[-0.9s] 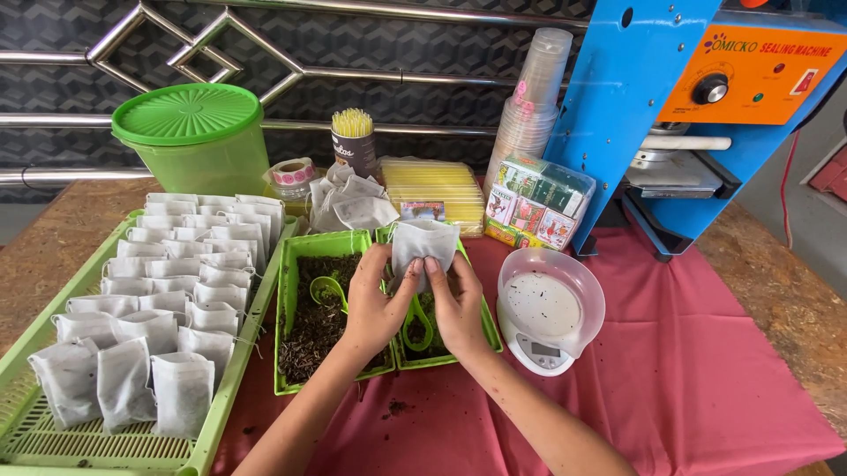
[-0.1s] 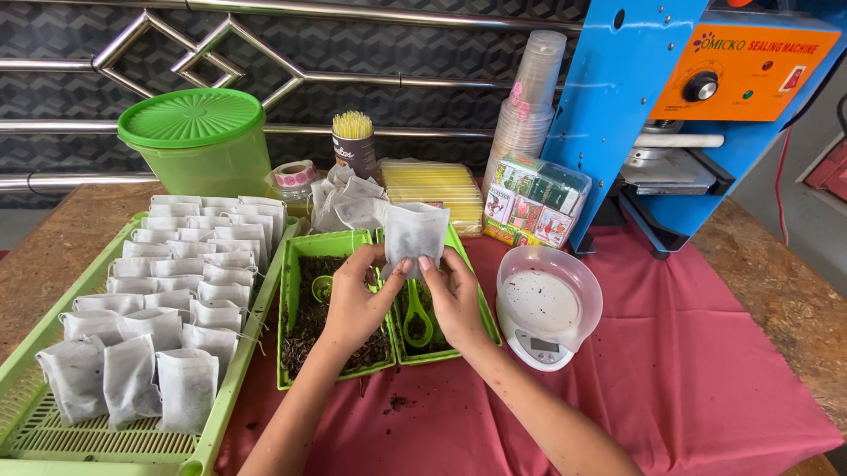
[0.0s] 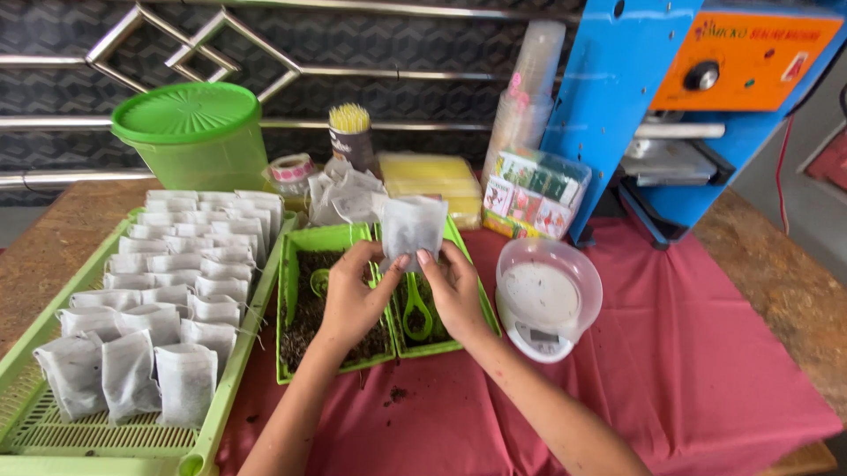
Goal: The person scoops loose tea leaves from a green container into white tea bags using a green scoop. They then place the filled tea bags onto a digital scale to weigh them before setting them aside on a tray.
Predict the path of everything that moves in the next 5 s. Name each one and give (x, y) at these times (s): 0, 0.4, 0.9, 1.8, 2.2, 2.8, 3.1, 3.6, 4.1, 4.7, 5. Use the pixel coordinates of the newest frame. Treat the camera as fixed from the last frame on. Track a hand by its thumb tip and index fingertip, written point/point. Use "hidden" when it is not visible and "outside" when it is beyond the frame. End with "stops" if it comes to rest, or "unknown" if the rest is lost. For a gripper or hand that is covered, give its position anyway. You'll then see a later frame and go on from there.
filled white tea bag: (413, 231) (405, 234) (406, 234) (403, 241) (403, 250) (403, 256) stops
left hand: (408, 259)/(395, 255) (399, 260)/(388, 264) (395, 259)/(393, 261) (405, 279)/(394, 233) (407, 284)/(399, 235) (409, 283)/(399, 237) (409, 282)/(397, 238) (409, 283)/(399, 241) (405, 285)/(401, 234) (412, 276)/(402, 238) (412, 277)/(401, 239)
right hand: (421, 253)/(414, 241) (414, 261)/(407, 259) (419, 259)/(412, 262) (417, 262)/(422, 225) (416, 261)/(415, 224) (418, 264)/(416, 232) stops

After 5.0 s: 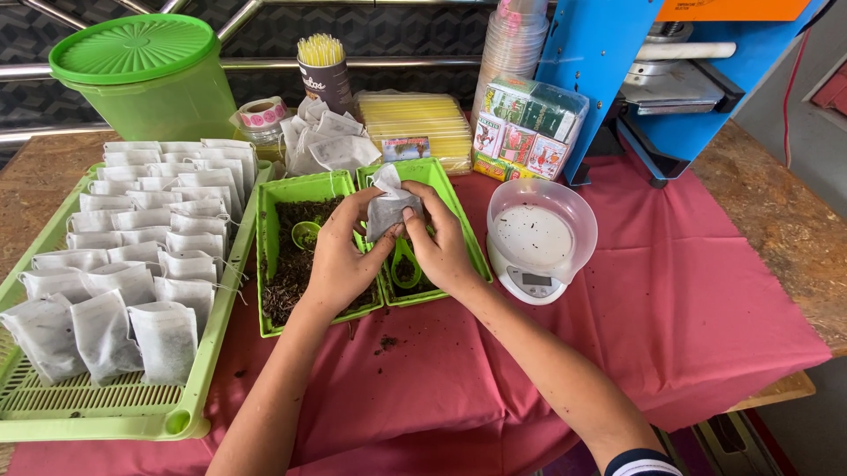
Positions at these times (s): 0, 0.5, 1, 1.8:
filled white tea bag: (392, 205) (387, 202) (293, 253) (151, 365)
left hand: (397, 224)/(383, 184) (393, 225)/(379, 189) (298, 306)/(257, 234) (144, 390)/(125, 409)
right hand: (411, 207)/(401, 180) (405, 213)/(404, 184) (314, 244)/(306, 228) (178, 344)/(198, 349)

